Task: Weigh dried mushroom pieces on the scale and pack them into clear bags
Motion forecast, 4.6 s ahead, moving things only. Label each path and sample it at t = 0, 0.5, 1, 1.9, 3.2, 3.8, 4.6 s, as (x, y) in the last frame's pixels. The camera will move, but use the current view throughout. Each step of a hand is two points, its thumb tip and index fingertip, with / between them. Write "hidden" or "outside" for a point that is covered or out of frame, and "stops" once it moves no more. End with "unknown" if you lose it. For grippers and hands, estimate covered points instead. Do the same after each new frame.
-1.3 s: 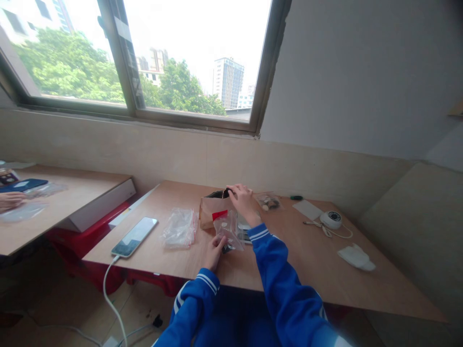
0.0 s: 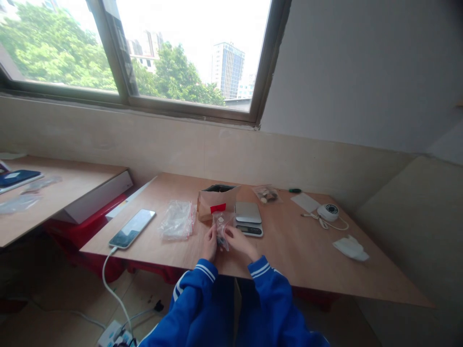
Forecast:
clear zip bag: (223, 230) (229, 235) (228, 239) (230, 229) (234, 241) (233, 239) (183, 219)
dark dried mushroom piece: hidden (221, 240) (224, 250) (242, 186) hidden hidden hidden
left hand: (218, 226)/(223, 230) (216, 225)/(222, 228) (217, 226)/(222, 236) (217, 227)/(219, 237) (229, 232)/(227, 239) (226, 218)/(228, 219) (180, 209)/(175, 203)
right hand: (222, 233)/(219, 235) (223, 237)/(217, 236) (219, 246)/(217, 239) (244, 190)/(242, 182) (237, 230)/(243, 223) (237, 240)/(238, 236) (233, 224)/(231, 220)

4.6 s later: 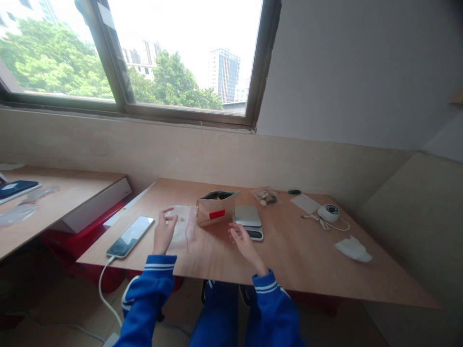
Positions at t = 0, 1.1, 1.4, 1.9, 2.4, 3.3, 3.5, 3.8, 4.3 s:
brown paper pouch with red label: (216, 208) (220, 212) (218, 206) (218, 206) (218, 206) (222, 220) (223, 218) (219, 222) (217, 221)
clear zip bag of mushroom pieces: (267, 198) (266, 194) (273, 199) (261, 245) (251, 255) (251, 262) (252, 262) (251, 262) (246, 259)
left hand: (178, 215)/(173, 209) (221, 230)/(222, 227) (223, 227)/(222, 217) (219, 220)/(217, 211) (223, 227)/(227, 225) (217, 228)/(222, 233) (217, 231)/(220, 236) (216, 239)/(217, 250) (242, 256)/(237, 264)
right hand: (232, 229)/(230, 224) (263, 201)/(264, 202) (283, 203)/(282, 203) (276, 228)/(270, 229) (258, 229)/(252, 230) (255, 234)/(251, 236) stops

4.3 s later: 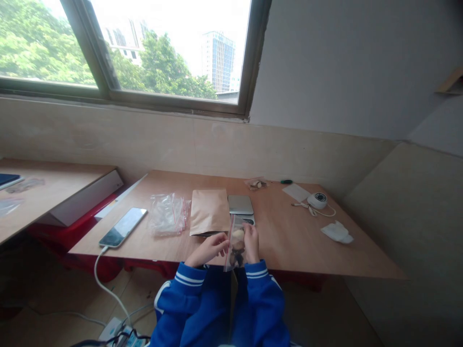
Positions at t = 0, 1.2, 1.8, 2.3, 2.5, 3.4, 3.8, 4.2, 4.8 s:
brown paper pouch with red label: (210, 211) (210, 211) (210, 211) (204, 201) (201, 201) (192, 200) stops
clear zip bag of mushroom pieces: (237, 244) (229, 226) (206, 226) (201, 225) (200, 222) (198, 224) (200, 215) (203, 220) (204, 218)
left hand: (232, 241)/(228, 248) (214, 233)/(219, 240) (207, 235)/(205, 221) (199, 236)/(198, 221) (200, 233)/(200, 223) (206, 228)/(202, 217) (210, 219)/(208, 211) (214, 225)/(212, 221) (210, 221)/(210, 217)
right hand: (245, 223)/(244, 224) (241, 214)/(242, 218) (223, 230)/(223, 218) (221, 202)/(220, 203) (221, 185)/(217, 188) (207, 210)/(201, 215) (209, 212)/(202, 210) (206, 220)/(202, 214) (211, 218)/(205, 212)

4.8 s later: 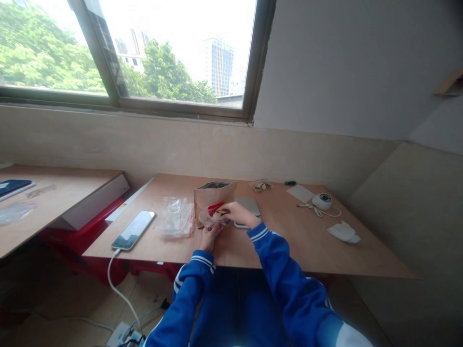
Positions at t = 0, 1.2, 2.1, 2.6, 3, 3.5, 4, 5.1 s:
bunch of brown dried mushroom pieces: (223, 212) hidden (226, 198) (208, 188) (216, 181) (216, 184) (216, 184) hidden

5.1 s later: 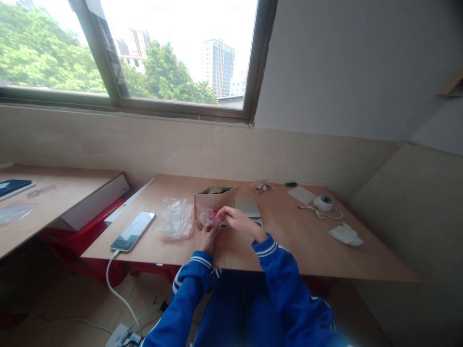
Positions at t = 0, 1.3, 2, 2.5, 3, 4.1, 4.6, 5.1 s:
clear zip bag of mushroom pieces: (211, 219) (215, 219) (215, 219) (196, 213) (173, 207) (180, 218) stops
small dried mushroom piece: (216, 219) (228, 186) hidden hidden hidden hidden hidden hidden
right hand: (227, 216)/(217, 219) (233, 186)/(231, 186) (228, 191)/(225, 193) (223, 195)/(225, 192) (225, 195)/(228, 195) (227, 226)/(222, 221) (256, 191)/(254, 190) (265, 190)/(264, 193)

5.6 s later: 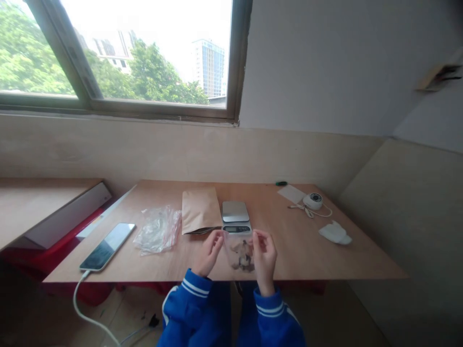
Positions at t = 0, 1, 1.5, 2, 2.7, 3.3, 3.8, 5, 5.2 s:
clear zip bag of mushroom pieces: (240, 251) (219, 276) (243, 262) (207, 245) (198, 234) (199, 232) (197, 232) (201, 227) (199, 224)
brown dried mushroom slice: hidden hidden hidden hidden hidden hidden (200, 221) (201, 199) (196, 198)
left hand: (220, 238)/(225, 237) (225, 255)/(220, 266) (225, 257)/(226, 269) (204, 249)/(205, 236) (192, 244)/(190, 230) (200, 237)/(197, 225) (201, 237)/(199, 226) (193, 238)/(194, 236) (192, 234)/(192, 233)
right hand: (255, 235)/(254, 233) (223, 266)/(221, 269) (259, 244)/(257, 246) (221, 224)/(217, 222) (211, 189)/(208, 191) (207, 215)/(199, 221) (200, 227)/(194, 229) (211, 197)/(204, 199) (207, 203)/(198, 200)

